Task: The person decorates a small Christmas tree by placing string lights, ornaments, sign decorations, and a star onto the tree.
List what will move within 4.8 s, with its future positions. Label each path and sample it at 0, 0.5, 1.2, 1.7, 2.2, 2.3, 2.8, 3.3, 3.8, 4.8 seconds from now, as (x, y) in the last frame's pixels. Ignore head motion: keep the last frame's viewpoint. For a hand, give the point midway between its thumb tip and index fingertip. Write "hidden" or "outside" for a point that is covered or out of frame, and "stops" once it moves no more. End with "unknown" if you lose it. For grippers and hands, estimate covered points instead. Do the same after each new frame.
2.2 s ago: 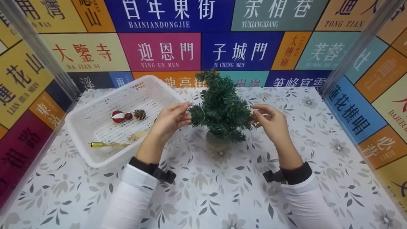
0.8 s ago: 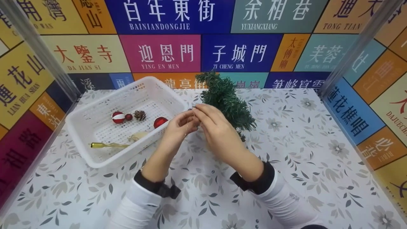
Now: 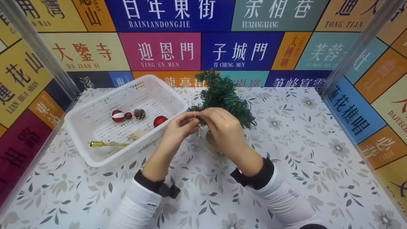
thin wire string lights: (198, 126) (209, 139) (224, 140) (234, 138) (236, 133) (235, 132) (231, 125) (230, 114) (233, 123) (220, 102)
left hand: (203, 115) (204, 116) (201, 119) (180, 105) (227, 138) (225, 137) (217, 123) (216, 120) (217, 143) (203, 83)
right hand: (206, 112) (226, 120) (253, 124) (258, 122) (257, 119) (256, 118) (252, 123) (259, 106) (261, 102) (257, 93)

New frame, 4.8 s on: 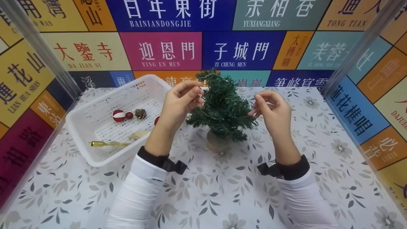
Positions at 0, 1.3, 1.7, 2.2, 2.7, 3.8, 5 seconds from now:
thin wire string lights: (221, 102) (215, 79) (215, 80) (219, 97) (217, 100) (218, 101) (221, 100)
left hand: (204, 83) (199, 65) (202, 67) (205, 78) (204, 88) (211, 92) (188, 95)
right hand: (259, 93) (252, 84) (253, 85) (256, 85) (252, 92) (255, 99) (281, 112)

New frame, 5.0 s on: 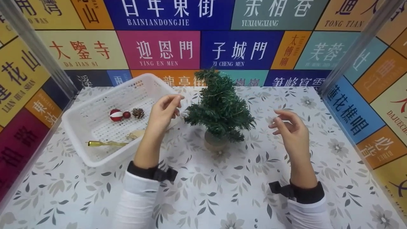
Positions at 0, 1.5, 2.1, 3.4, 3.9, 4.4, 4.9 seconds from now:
large red ribbed bauble: (158, 120) (158, 120) (159, 120) (156, 96) (165, 109) (194, 142) (211, 164)
left hand: (186, 95) (160, 112) (165, 115) (160, 94) (167, 107) (199, 141) (215, 164)
right hand: (279, 111) (276, 122) (275, 123) (275, 121) (277, 120) (252, 141) (229, 153)

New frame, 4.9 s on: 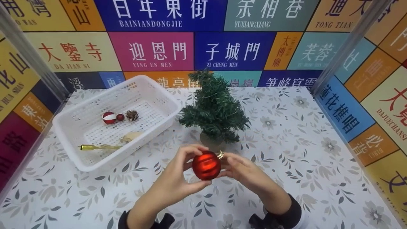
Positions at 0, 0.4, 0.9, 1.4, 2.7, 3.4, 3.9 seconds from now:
large red ribbed bauble: (206, 166) (208, 174) (208, 172) (225, 175) (219, 150) (215, 150) (215, 155)
left hand: (210, 165) (215, 174) (216, 171) (223, 167) (218, 137) (212, 135) (213, 140)
right hand: (224, 154) (224, 163) (233, 155) (220, 156) (226, 137) (222, 133) (221, 137)

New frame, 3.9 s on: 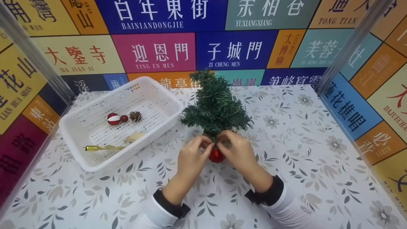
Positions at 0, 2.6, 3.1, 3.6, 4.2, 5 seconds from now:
large red ribbed bauble: (216, 155) (195, 133) stops
left hand: (215, 140) (211, 156) (210, 159) (209, 157) (209, 148) (197, 142)

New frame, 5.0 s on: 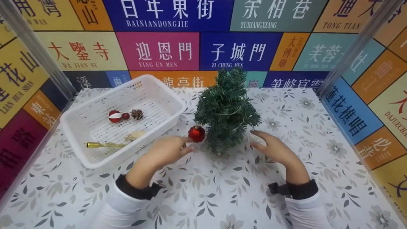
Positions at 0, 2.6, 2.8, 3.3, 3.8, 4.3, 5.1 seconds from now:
wooden heart ornament: (136, 135) (139, 132) (138, 129) (143, 112) (164, 102) (195, 128) (218, 150)
left hand: (199, 142) (139, 129) (139, 125) (145, 108) (162, 102) (193, 127) (214, 152)
right hand: (254, 134) (274, 128) (275, 128) (277, 126) (277, 121) (271, 126) (229, 154)

